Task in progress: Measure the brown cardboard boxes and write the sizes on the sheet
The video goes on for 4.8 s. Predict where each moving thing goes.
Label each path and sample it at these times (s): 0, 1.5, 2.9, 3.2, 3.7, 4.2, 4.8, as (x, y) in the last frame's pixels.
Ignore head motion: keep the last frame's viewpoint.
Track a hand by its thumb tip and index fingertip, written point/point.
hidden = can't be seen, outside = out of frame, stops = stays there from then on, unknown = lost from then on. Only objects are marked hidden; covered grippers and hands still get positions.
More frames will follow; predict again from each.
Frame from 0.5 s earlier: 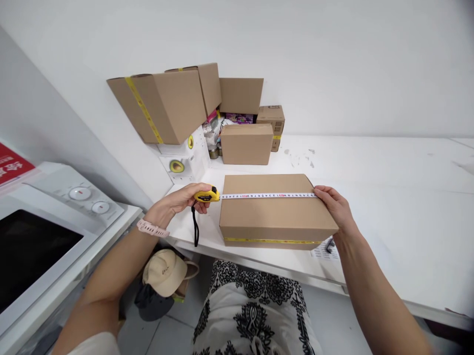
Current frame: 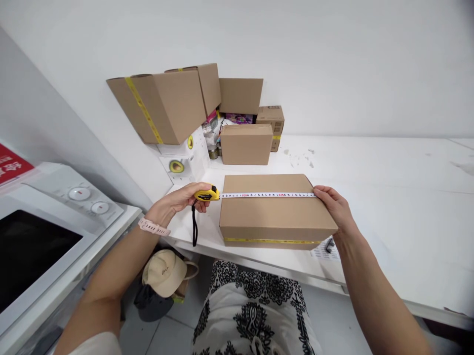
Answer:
yellow tape measure: (207, 194) (329, 340) (295, 274) (295, 274) (295, 274) (283, 278) (209, 244)
left hand: (212, 187)/(212, 198) (344, 335)/(321, 293) (303, 255)/(287, 232) (303, 256)/(285, 232) (302, 255)/(287, 234) (296, 290)/(285, 258) (206, 239)/(202, 229)
right hand: (312, 188)/(315, 191) (278, 172)/(280, 175) (262, 171)/(275, 169) (262, 173)/(274, 170) (263, 171)/(274, 171) (305, 154)/(308, 159) (326, 240)/(317, 229)

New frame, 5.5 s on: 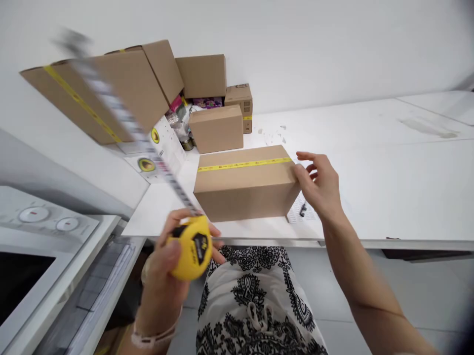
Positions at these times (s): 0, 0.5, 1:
yellow tape measure: (190, 248) (256, 223) (265, 216)
left hand: (184, 230)/(196, 216) (258, 201)/(255, 212) (266, 192)/(264, 203)
right hand: (296, 166)/(294, 155) (250, 147)/(245, 147) (241, 152)/(243, 149)

